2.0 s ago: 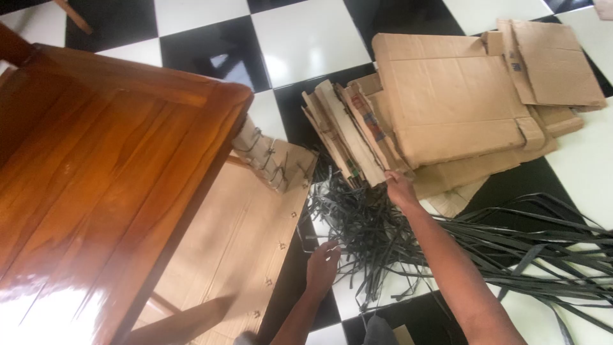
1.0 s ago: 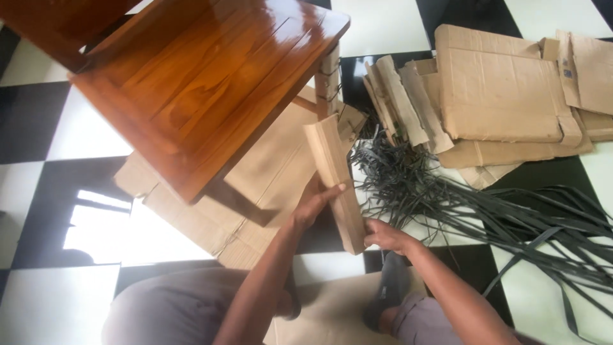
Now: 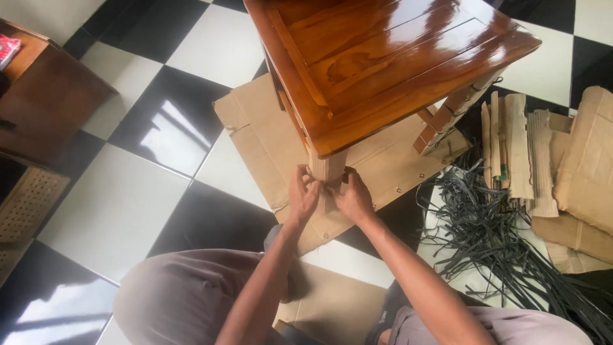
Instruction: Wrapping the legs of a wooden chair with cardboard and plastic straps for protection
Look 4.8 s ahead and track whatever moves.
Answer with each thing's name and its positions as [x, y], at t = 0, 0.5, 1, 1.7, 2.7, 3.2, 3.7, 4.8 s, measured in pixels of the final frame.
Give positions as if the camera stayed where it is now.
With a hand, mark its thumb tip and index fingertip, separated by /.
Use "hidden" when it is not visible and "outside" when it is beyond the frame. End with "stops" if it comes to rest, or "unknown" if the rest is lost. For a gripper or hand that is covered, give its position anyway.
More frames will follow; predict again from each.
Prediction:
short black plastic strap: hidden hidden hidden [458, 237] [397, 217] [388, 185] [362, 161] [347, 162]
left hand: [319, 184]/[313, 168] [319, 180]/[317, 162] [336, 214]/[331, 210] [391, 240]/[389, 236] [395, 197]/[397, 198] [351, 199]/[330, 193] [348, 167]/[316, 144] [340, 165]/[327, 135]
right hand: [323, 188]/[343, 170] [324, 186]/[340, 171] [350, 209]/[358, 198] [447, 241]/[456, 234] [391, 214]/[394, 207] [391, 193]/[390, 194] [365, 166]/[363, 168] [322, 156]/[340, 151]

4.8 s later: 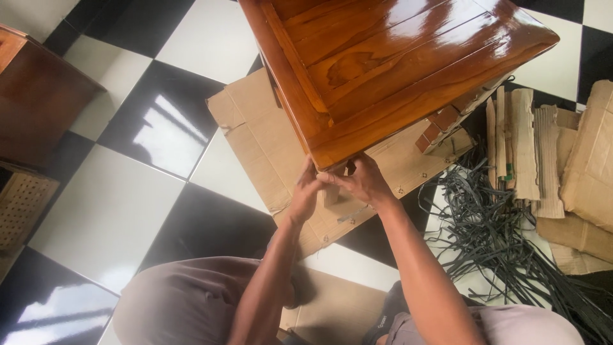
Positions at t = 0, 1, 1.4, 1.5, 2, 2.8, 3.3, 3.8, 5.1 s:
short black plastic strap: [343, 177] [317, 176] [322, 174] [324, 174] [331, 173] [328, 191] [329, 181] [326, 187] [327, 177]
left hand: [336, 180]/[322, 146] [311, 172]/[317, 166] [315, 175]/[320, 168] [318, 173]/[322, 170] [329, 175]/[326, 178] [325, 185]/[324, 188] [333, 189]/[331, 190] [326, 198]/[325, 188] [329, 181]/[326, 183]
right hand: [315, 173]/[336, 164] [319, 174]/[344, 169] [336, 177]/[346, 170] [341, 173]/[347, 169] [337, 174]/[340, 176] [324, 204]/[321, 207] [334, 179]/[335, 181] [326, 181]/[327, 183] [335, 186]/[331, 184]

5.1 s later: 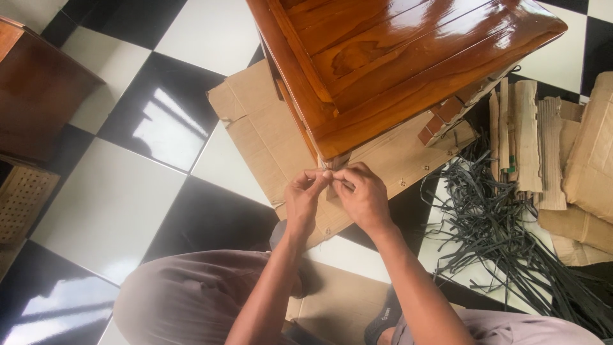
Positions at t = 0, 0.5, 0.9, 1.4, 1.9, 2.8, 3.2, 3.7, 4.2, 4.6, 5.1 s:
left hand: [331, 175]/[329, 177] [305, 163]/[327, 171] [329, 171]/[332, 173] [326, 178]/[329, 170] [325, 183]/[326, 183] [316, 164]/[319, 165] [319, 184]/[326, 180] [322, 182]/[324, 183] [301, 161]/[324, 169] [326, 178]/[326, 175] [324, 179]/[327, 175]
right hand: [337, 180]/[333, 178] [334, 178]/[335, 179] [336, 179]/[337, 180] [336, 182]/[332, 177] [343, 184]/[340, 178] [344, 186]/[334, 184] [345, 182]/[338, 175] [333, 178]/[321, 172] [329, 179]/[324, 174] [332, 180]/[324, 174] [331, 179]/[331, 176]

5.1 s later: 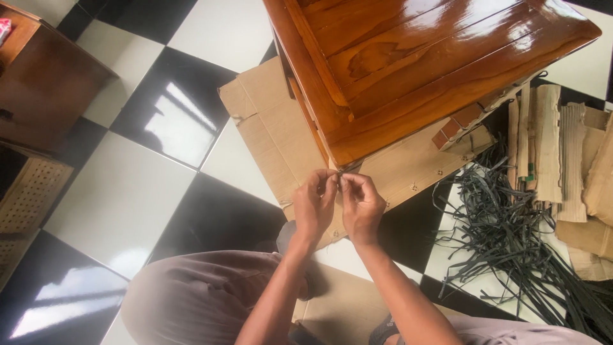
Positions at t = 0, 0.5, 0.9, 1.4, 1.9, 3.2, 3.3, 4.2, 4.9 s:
left hand: [334, 180]/[337, 176] [337, 186]/[338, 180] [330, 183]/[332, 168] [333, 180]/[335, 173] [336, 172]/[337, 172] [333, 167]/[332, 166] [345, 172]/[334, 166] [350, 205]/[345, 205] [390, 263]/[386, 261]
right hand: [341, 180]/[342, 177] [338, 184]/[334, 177] [337, 180]/[334, 177] [338, 182]/[337, 176] [341, 179]/[340, 177] [335, 189]/[340, 195] [337, 190]/[341, 198] [352, 203]/[355, 204] [447, 262]/[452, 261]

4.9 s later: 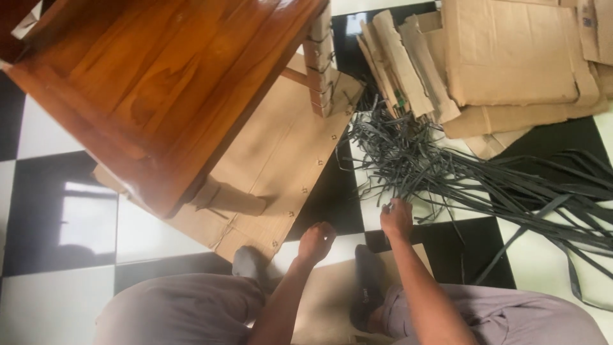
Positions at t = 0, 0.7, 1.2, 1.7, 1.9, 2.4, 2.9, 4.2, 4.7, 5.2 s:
short black plastic strap: hidden hidden [382, 178] [350, 182] [352, 178] [250, 167] [239, 174] [235, 200] [232, 209] [232, 212]
left hand: [334, 235]/[332, 235] [329, 231]/[330, 231] [321, 229]/[323, 230] [309, 219]/[311, 216] [299, 217]/[300, 215] [207, 202]/[211, 200] [195, 180]/[192, 175] [215, 206]/[220, 207] [227, 207]/[229, 207] [235, 212]/[235, 211]
right hand: [385, 204]/[390, 201] [385, 194]/[391, 186] [384, 185]/[382, 177] [347, 183]/[351, 182] [347, 180]/[350, 180] [256, 174]/[249, 169] [239, 168]/[246, 174] [239, 201]/[239, 202] [237, 205]/[244, 205] [228, 208]/[230, 209]

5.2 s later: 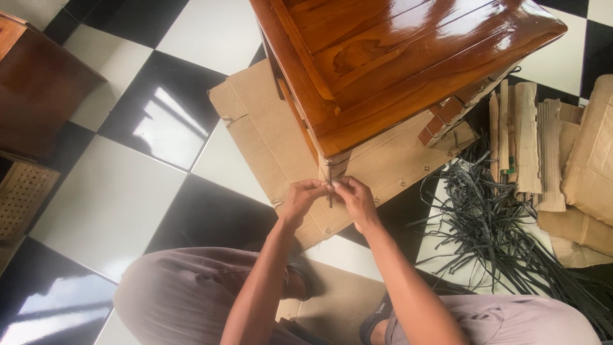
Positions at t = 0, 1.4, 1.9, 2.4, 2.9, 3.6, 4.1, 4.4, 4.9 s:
left hand: [332, 189]/[328, 188] [314, 168]/[322, 177] [324, 177]/[326, 179] [323, 189]/[325, 181] [324, 182]/[323, 182] [316, 177]/[314, 180] [318, 187]/[322, 185] [315, 180]/[319, 178] [318, 185]/[320, 185]

